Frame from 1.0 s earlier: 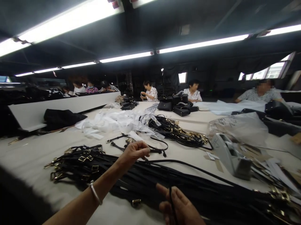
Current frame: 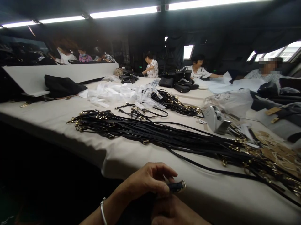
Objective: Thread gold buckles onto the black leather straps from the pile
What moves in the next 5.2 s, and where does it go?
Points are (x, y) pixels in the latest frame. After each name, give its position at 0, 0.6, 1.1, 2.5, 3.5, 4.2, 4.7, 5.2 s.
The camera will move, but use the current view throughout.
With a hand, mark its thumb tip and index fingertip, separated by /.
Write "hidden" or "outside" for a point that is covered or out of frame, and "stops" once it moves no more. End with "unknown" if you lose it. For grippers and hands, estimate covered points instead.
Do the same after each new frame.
short black strap with gold buckle: (175, 186) (157, 170) (159, 170) (179, 186) (175, 186) (169, 187) (162, 176) (153, 177)
long black leather strap: (167, 177) (180, 179) (170, 175) (199, 175) (200, 180) (167, 181) (172, 180) (169, 178)
left hand: (170, 194)/(176, 176) (156, 167)/(160, 167) (161, 170)/(161, 174) (186, 184)/(178, 193) (180, 187)/(180, 181) (179, 190)/(178, 172) (171, 183)/(171, 178) (163, 182)/(161, 177)
right hand: outside (174, 171)/(175, 181) (166, 166)/(165, 174) (211, 157)/(193, 153) (185, 183)/(182, 183) (173, 177)/(176, 172) (164, 162)/(160, 157) (173, 172)/(183, 184)

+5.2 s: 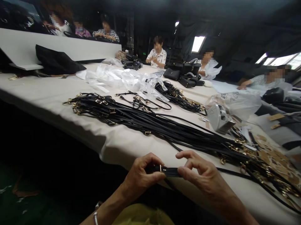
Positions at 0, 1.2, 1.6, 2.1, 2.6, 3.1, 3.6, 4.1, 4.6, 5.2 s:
short black strap with gold buckle: (155, 169) (149, 168) (149, 171) (146, 171) (143, 171) (149, 176) (145, 169) (143, 168) (144, 164) (144, 168)
long black leather strap: (173, 172) (161, 170) (162, 172) (153, 166) (166, 169) (173, 176) (176, 175) (173, 179) (165, 169) (167, 178)
left hand: (166, 175)/(163, 169) (158, 174)/(161, 167) (156, 177)/(160, 172) (149, 166)/(152, 169) (137, 164)/(133, 169) (155, 173)/(154, 186) (142, 168)/(139, 180) (133, 165)/(131, 170) (140, 174)/(146, 165) (151, 172)/(153, 165)
right hand: (179, 166)/(187, 179) (164, 162)/(166, 174) (159, 168)/(164, 175) (154, 166)/(153, 168) (164, 172)/(162, 170) (161, 160)/(156, 166) (167, 158)/(165, 178) (165, 172)/(167, 185) (154, 158)/(153, 174) (152, 168)/(158, 177)

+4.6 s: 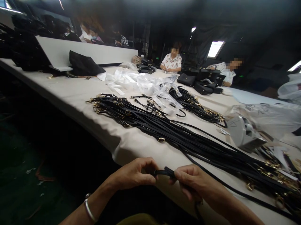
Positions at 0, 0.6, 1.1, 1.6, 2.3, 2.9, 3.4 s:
short black strap with gold buckle: (159, 173) (159, 178) (162, 184) (161, 184) (169, 189) (156, 212) (165, 203)
long black leather strap: (183, 184) (184, 194) (190, 200) (187, 198) (187, 199) (179, 219) (178, 217)
left hand: (155, 184)/(161, 174) (167, 184)/(169, 176) (172, 193)/(174, 187) (170, 191)/(167, 184) (174, 196)/(168, 198) (171, 204)/(169, 221) (172, 208)/(167, 198)
right hand: (172, 170)/(169, 187) (168, 180)/(174, 191) (175, 189)/(181, 195) (175, 185)/(182, 193) (176, 184)/(181, 197) (178, 212)/(180, 219) (175, 205)/(180, 214)

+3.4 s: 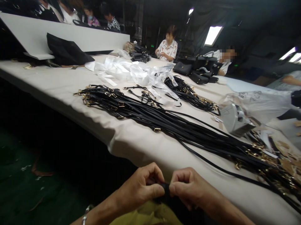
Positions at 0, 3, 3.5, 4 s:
long black leather strap: (173, 199) hidden hidden (201, 93)
right hand: (170, 189)/(174, 196) (202, 111)/(200, 112) unknown

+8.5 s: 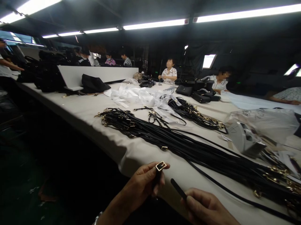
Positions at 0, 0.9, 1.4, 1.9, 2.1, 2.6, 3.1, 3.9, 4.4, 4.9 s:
short black strap with gold buckle: (159, 174) (168, 184) (171, 183) (181, 189) (192, 192) (206, 201) (206, 202) (204, 203) (203, 201) (198, 201)
long black leather strap: (182, 193) (181, 182) (182, 178) (194, 180) (204, 181) (225, 188) (221, 194) (221, 196) (220, 197) (199, 210)
left hand: (159, 167)/(168, 167) (168, 172)/(176, 178) (173, 174)/(178, 178) (187, 199)/(186, 190) (195, 187)/(192, 194) (211, 200)/(207, 203) (204, 197)/(201, 202) (204, 200)/(202, 206) (204, 196)/(202, 203) (210, 209)/(204, 209)
right hand: (184, 194)/(185, 212) (180, 176)/(179, 193) (182, 176)/(183, 194) (184, 169)/(173, 167) (210, 160)/(190, 160) (236, 164)/(218, 161) (219, 191)/(214, 192) (219, 192)/(216, 200) (222, 194)/(216, 199) (210, 207)/(203, 206)

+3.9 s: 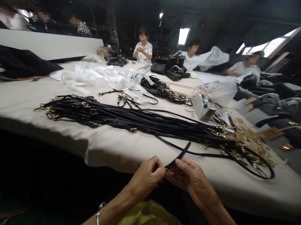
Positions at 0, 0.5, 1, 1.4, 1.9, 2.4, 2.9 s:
short black strap with gold buckle: (164, 170) (164, 168) (159, 171) (159, 169) (146, 164) (134, 165) (131, 163)
long black leather strap: (177, 161) (176, 162) (157, 179) (159, 164) (153, 159) (146, 160) (141, 159)
left hand: (164, 168)/(162, 173) (165, 165)/(163, 171) (167, 174)/(163, 175) (163, 163)/(165, 169) (153, 167)/(154, 161) (142, 168)/(138, 163) (137, 168)/(134, 161)
right hand: (175, 159)/(173, 165) (177, 160)/(173, 164) (166, 174)/(161, 174) (162, 157)/(157, 153) (156, 141)/(147, 145) (146, 154)/(155, 163) (138, 153)/(147, 161)

